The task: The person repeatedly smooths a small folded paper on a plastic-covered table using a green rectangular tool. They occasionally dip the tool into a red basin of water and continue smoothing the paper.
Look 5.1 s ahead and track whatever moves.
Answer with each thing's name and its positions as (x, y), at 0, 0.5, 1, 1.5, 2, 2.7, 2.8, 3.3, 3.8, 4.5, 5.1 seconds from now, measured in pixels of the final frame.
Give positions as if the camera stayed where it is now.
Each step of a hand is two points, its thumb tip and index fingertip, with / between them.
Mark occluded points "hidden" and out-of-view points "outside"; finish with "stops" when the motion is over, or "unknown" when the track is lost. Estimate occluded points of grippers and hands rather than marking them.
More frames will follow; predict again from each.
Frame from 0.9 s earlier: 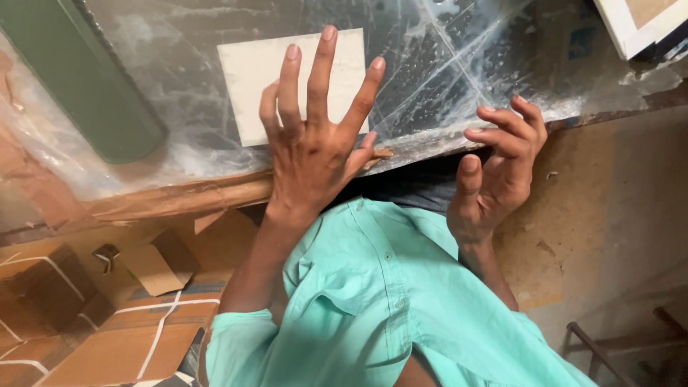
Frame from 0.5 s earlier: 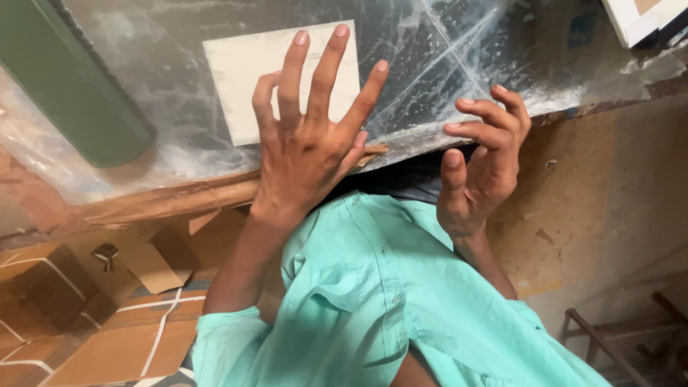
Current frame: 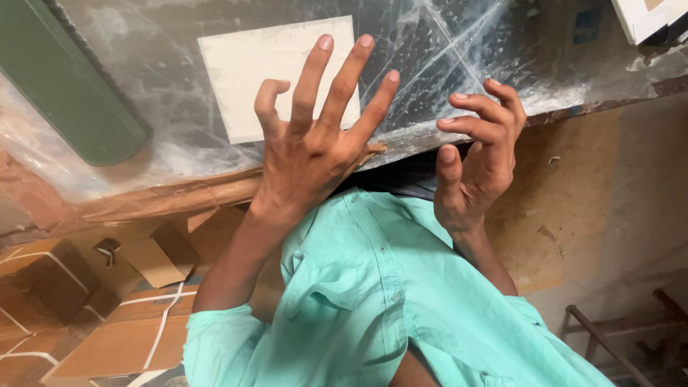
small cream paper sheet: (279, 78) (283, 77) (276, 87) (282, 83) (268, 92) (260, 86) (261, 81) (244, 71) (243, 78) hidden hidden
left hand: (342, 102)/(381, 78) (346, 124)/(339, 126) (281, 141)/(265, 141) (369, 133)/(331, 103) (306, 126)/(293, 128) (235, 136)/(190, 138) (220, 142)/(182, 142) (210, 155)/(185, 146) (213, 154)/(187, 146) (200, 148)/(172, 146) (385, 187)/(354, 124)
right hand: (443, 146)/(445, 123) (447, 146)/(441, 122) (339, 127)/(332, 103) (386, 113)/(406, 81) (352, 122)/(356, 94) (289, 101)/(307, 58) (288, 95)/(313, 57) (268, 75)/(285, 49) (258, 61)/(277, 39) outside (510, 171)/(465, 82)

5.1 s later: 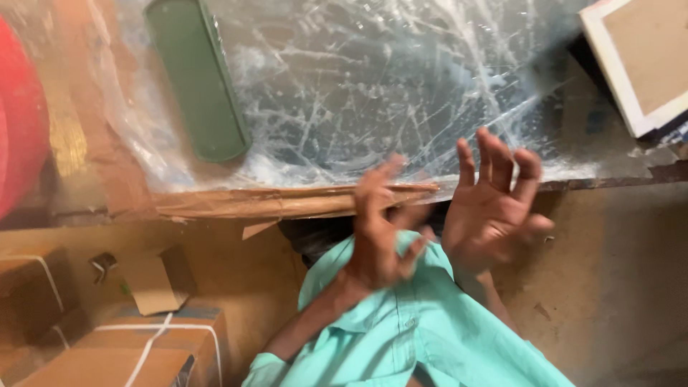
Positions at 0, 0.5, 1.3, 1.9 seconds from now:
left hand: (442, 228)/(423, 177) (481, 214)/(478, 182) (437, 138)/(434, 120) (259, 215)/(209, 199)
right hand: (546, 224)/(512, 160) (570, 195)/(585, 177) (608, 218)/(650, 210) (649, 206)/outside

